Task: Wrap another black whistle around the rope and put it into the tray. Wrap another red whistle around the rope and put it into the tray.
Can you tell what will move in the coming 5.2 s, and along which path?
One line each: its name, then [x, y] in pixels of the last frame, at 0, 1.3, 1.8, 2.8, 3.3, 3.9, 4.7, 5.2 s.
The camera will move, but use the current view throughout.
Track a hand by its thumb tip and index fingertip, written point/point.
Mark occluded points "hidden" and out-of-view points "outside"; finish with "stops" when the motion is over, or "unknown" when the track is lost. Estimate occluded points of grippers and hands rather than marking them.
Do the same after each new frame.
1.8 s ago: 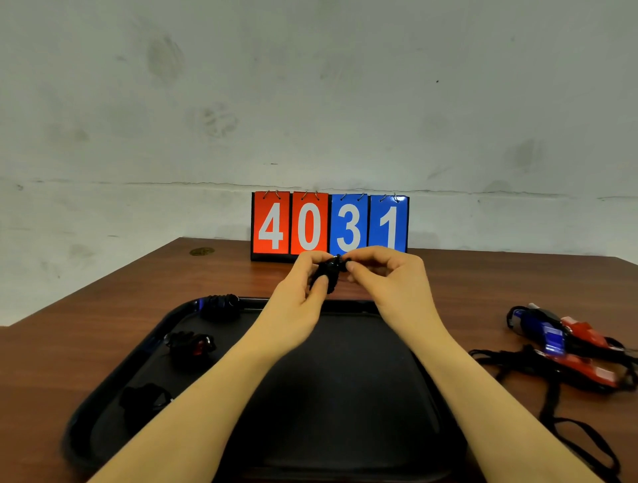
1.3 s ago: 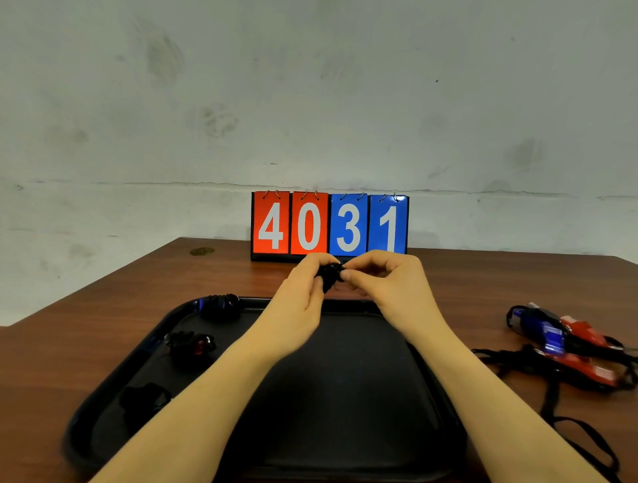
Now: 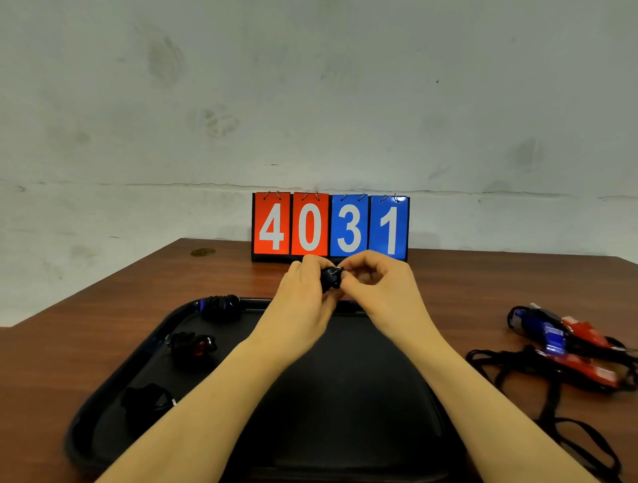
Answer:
black whistle with black rope: [330, 278] [326, 280] [317, 294] [297, 309] [298, 311] stops
red whistle with black rope: [587, 370] [587, 370] [587, 370] [587, 370] [587, 370] [587, 370] [488, 343] [423, 325]
left hand: [339, 287]/[333, 262] [333, 283]/[330, 259] [322, 295]/[319, 274] [291, 310]/[293, 292] [330, 303]/[326, 287] [463, 348]/[463, 352] [417, 294]/[417, 292] [375, 292]/[380, 287]
right hand: [338, 274]/[338, 266] [343, 277]/[334, 270] [335, 289]/[325, 282] [316, 311]/[308, 298] [358, 309]/[349, 310] [487, 341]/[466, 330] [457, 324]/[446, 310] [421, 289]/[404, 285]

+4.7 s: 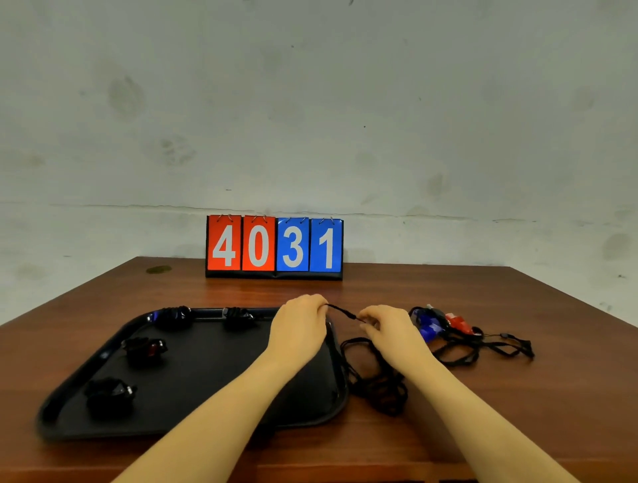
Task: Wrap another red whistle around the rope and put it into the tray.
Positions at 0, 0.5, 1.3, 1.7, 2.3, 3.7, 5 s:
red whistle with black rope: [380, 332] [332, 321] [287, 282] [277, 283] [263, 280] [272, 278] [288, 317]
left hand: [326, 298]/[329, 296] [290, 297]/[297, 293] [289, 286]/[286, 267] [280, 288]/[272, 278] [255, 282]/[260, 266] [261, 285]/[263, 282] [271, 309]/[276, 301]
right hand: [359, 320]/[354, 310] [330, 294]/[318, 292] [299, 265]/[287, 262] [291, 278]/[288, 271] [301, 270]/[299, 273] [267, 298]/[263, 291] [281, 289]/[277, 284]

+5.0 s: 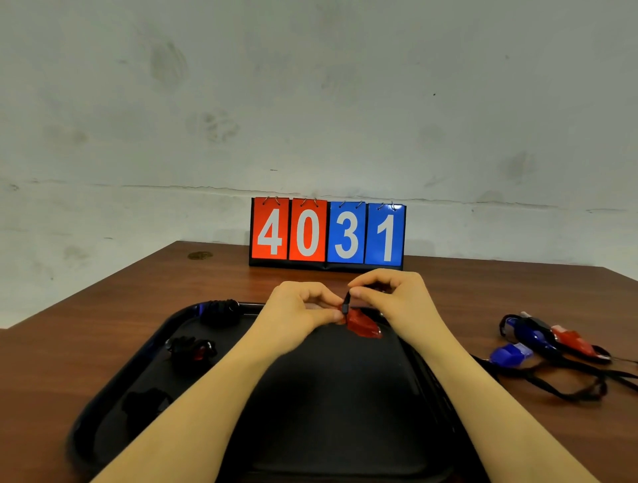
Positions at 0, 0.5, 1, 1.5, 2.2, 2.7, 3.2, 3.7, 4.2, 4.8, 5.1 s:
red whistle with black rope: [360, 323] [346, 281] [330, 286] [353, 305] [352, 280] [333, 285] [338, 290] [359, 301] [342, 269] [328, 280] [342, 290]
left hand: [342, 312]/[349, 303] [326, 284]/[327, 274] [318, 285]/[317, 277] [334, 294]/[342, 284] [332, 280]/[335, 268] [313, 281]/[316, 273] [317, 285]/[323, 274] [335, 294]/[345, 283] [321, 273]/[322, 262] [310, 276]/[309, 268] [323, 284]/[326, 275]
right hand: [353, 287]/[349, 281] [339, 298]/[336, 302] [341, 287]/[333, 285] [361, 272]/[354, 268] [346, 289]/[344, 303] [332, 306]/[326, 315] [351, 280]/[345, 272] [361, 273]/[358, 270] [339, 285]/[331, 297] [341, 284]/[331, 282] [352, 279]/[347, 269]

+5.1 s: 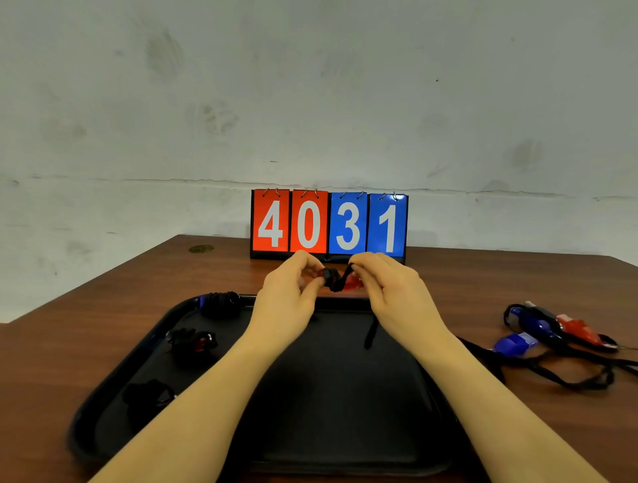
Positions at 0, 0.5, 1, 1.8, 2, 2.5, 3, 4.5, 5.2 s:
red whistle with black rope: [343, 281] [357, 285] [356, 270] [327, 271] [334, 274] [354, 278] [353, 269] [334, 279] [329, 281]
left hand: [323, 275]/[326, 266] [335, 280]/[340, 270] [333, 270]/[336, 260] [311, 268]/[314, 257] [316, 269]/[321, 257] [330, 274]/[336, 262] [329, 269]/[333, 258] [344, 283]/[347, 248] [342, 281]/[344, 257]
right hand: [353, 269]/[347, 259] [363, 261]/[359, 256] [357, 269]/[349, 271] [346, 275]/[340, 271] [351, 270]/[343, 264] [364, 264]/[359, 260] [364, 262]/[356, 256] [352, 272]/[351, 277] [352, 275]/[347, 268]

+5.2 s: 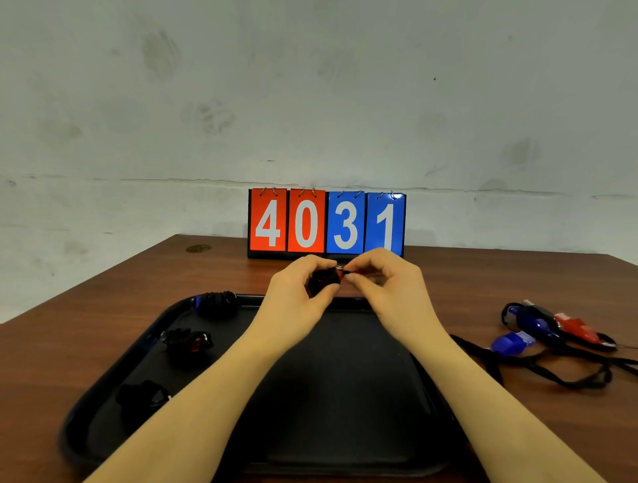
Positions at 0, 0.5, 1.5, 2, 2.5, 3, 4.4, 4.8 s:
red whistle with black rope: [325, 280] [323, 278] [336, 291] [339, 289] [339, 289] [331, 283] [308, 286] [275, 340]
left hand: [339, 280]/[341, 256] [336, 271]/[337, 262] [353, 300]/[352, 277] [349, 288]/[348, 267] [349, 292]/[347, 266] [343, 287]/[334, 259] [316, 291]/[318, 260] [280, 345]/[283, 314]
right hand: [348, 274]/[343, 267] [346, 275]/[338, 267] [344, 288]/[348, 284] [343, 290]/[344, 283] [345, 289]/[346, 285] [341, 282]/[337, 277] [330, 271]/[333, 274] [300, 325]/[304, 328]

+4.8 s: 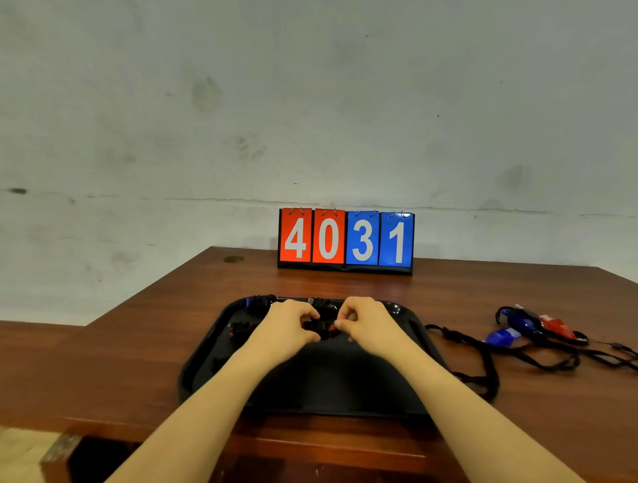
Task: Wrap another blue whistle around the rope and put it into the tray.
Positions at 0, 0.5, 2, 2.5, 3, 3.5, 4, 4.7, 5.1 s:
red whistle with black rope: [321, 328] [321, 331] [336, 332] stops
blue whistle with black rope: [502, 338] [502, 338] [486, 312] [439, 271] [369, 254] [370, 275] [353, 279] [365, 283] [370, 276]
left hand: [321, 334]/[321, 310] [320, 331]/[315, 312] [480, 316]/[480, 303] [425, 274]/[423, 267] [365, 261]/[362, 259] [374, 286]/[378, 251] [359, 281]/[349, 257] [360, 286]/[360, 270] [360, 281]/[361, 265]
right hand: [335, 319]/[338, 322] [334, 322]/[336, 324] [485, 310]/[475, 298] [434, 277]/[437, 257] [375, 266]/[368, 266] [372, 274]/[369, 270] [394, 271]/[385, 267] [410, 261]/[409, 255] [419, 259]/[416, 254]

